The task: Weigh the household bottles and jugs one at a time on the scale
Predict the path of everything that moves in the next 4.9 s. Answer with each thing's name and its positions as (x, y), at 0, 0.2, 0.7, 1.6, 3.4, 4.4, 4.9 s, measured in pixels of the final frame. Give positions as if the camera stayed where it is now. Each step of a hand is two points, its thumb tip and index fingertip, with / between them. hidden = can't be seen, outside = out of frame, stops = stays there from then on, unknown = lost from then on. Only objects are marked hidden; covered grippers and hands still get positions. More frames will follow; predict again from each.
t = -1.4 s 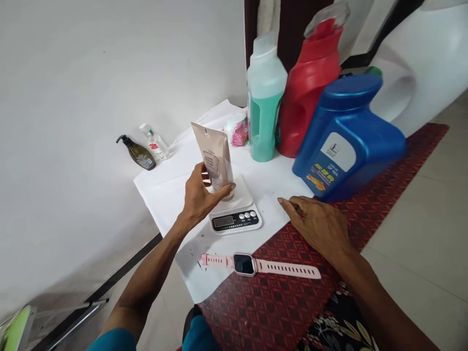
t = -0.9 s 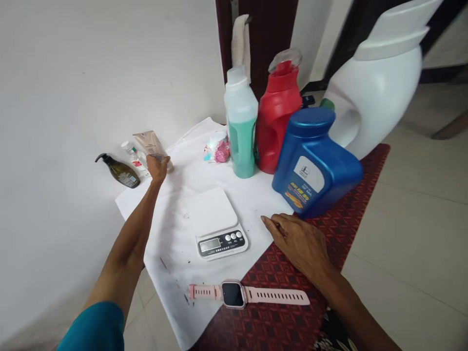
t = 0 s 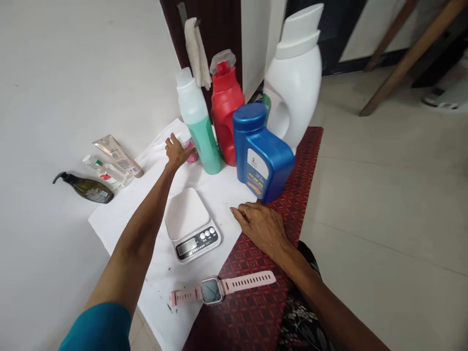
pink wet wipes pack: (189, 151) (189, 151) (158, 163) (99, 213) stops
clear jug of green liquid: (198, 123) (198, 123) (198, 123) (198, 123) (195, 122) (154, 132) (143, 192)
left hand: (197, 150)/(174, 135) (198, 148)/(178, 139) (159, 164)/(150, 162) (148, 212)/(128, 186) (213, 133)/(197, 127) (145, 134)/(134, 156) (129, 196)/(122, 218)

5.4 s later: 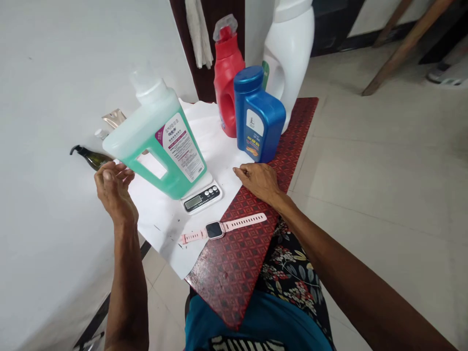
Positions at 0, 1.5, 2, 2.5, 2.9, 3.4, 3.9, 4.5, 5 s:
clear jug of green liquid: (159, 141) hidden (108, 148) stops
blue plastic bottle: (258, 117) (258, 117) (258, 117) (258, 117) (246, 119) (236, 125) (169, 141) (176, 149) (158, 144)

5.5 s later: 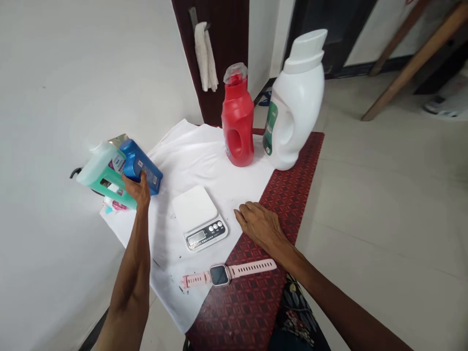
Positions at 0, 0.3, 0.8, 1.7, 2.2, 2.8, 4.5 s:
red detergent jug: (238, 117) (238, 117) (222, 125) (194, 139) (165, 181) (121, 196) (121, 196)

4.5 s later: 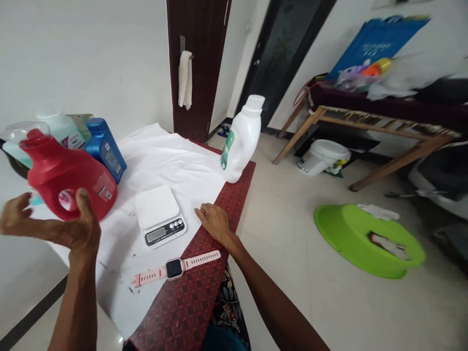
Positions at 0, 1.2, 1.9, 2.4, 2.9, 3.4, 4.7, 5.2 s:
white detergent jug with green label: (242, 139) (225, 162) (146, 165) (149, 170) (145, 171) (132, 142) (127, 135) (127, 135)
left hand: (96, 190)/(86, 184) (140, 186)/(145, 192) (135, 190)/(142, 186) (136, 195)/(143, 185) (137, 194)/(145, 189) (137, 196)/(145, 191) unknown
right hand: (196, 209)/(201, 219) (221, 162)/(228, 177) (131, 176)/(156, 198) (170, 177)/(168, 187) (144, 187)/(159, 191) (126, 132)/(144, 148) (36, 202)/(54, 216) (42, 176)/(67, 201)

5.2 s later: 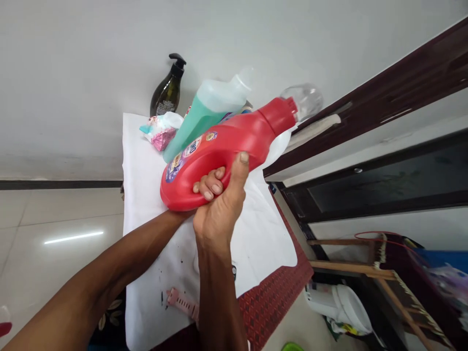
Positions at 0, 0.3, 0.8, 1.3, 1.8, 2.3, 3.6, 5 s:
blue plastic bottle: (250, 130) (250, 130) (250, 130) (250, 130) (250, 130) (250, 130) (250, 130) (226, 142)
red detergent jug: (225, 156) (333, 174) (327, 243) (300, 231) (292, 227) (292, 227) (351, 260) (346, 256)
right hand: (250, 148)/(221, 182) (418, 206)/(316, 244) (395, 287)/(318, 297) (346, 269)/(293, 277) (297, 286)/(270, 291) (331, 306)/(305, 277) (374, 266)/(351, 274) (223, 144)/(235, 143)

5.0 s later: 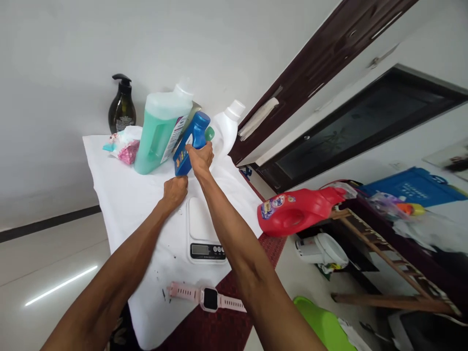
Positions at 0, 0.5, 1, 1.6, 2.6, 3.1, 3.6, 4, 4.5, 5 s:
blue plastic bottle: (190, 143) (211, 154) (235, 202) (240, 198) (276, 184) (279, 190) stops
white detergent jug with green label: (224, 130) (224, 130) (224, 130) (224, 130) (224, 130) (224, 130) (224, 145) (273, 152) (254, 191) (249, 185)
right hand: (187, 146)/(198, 143) (218, 158)/(221, 160) (248, 214)/(251, 212) (288, 229)/(270, 217) (272, 188)/(280, 191) (250, 167)/(268, 162) (231, 138)/(229, 151) (289, 160)/(283, 180) (294, 209)/(287, 232) unknown

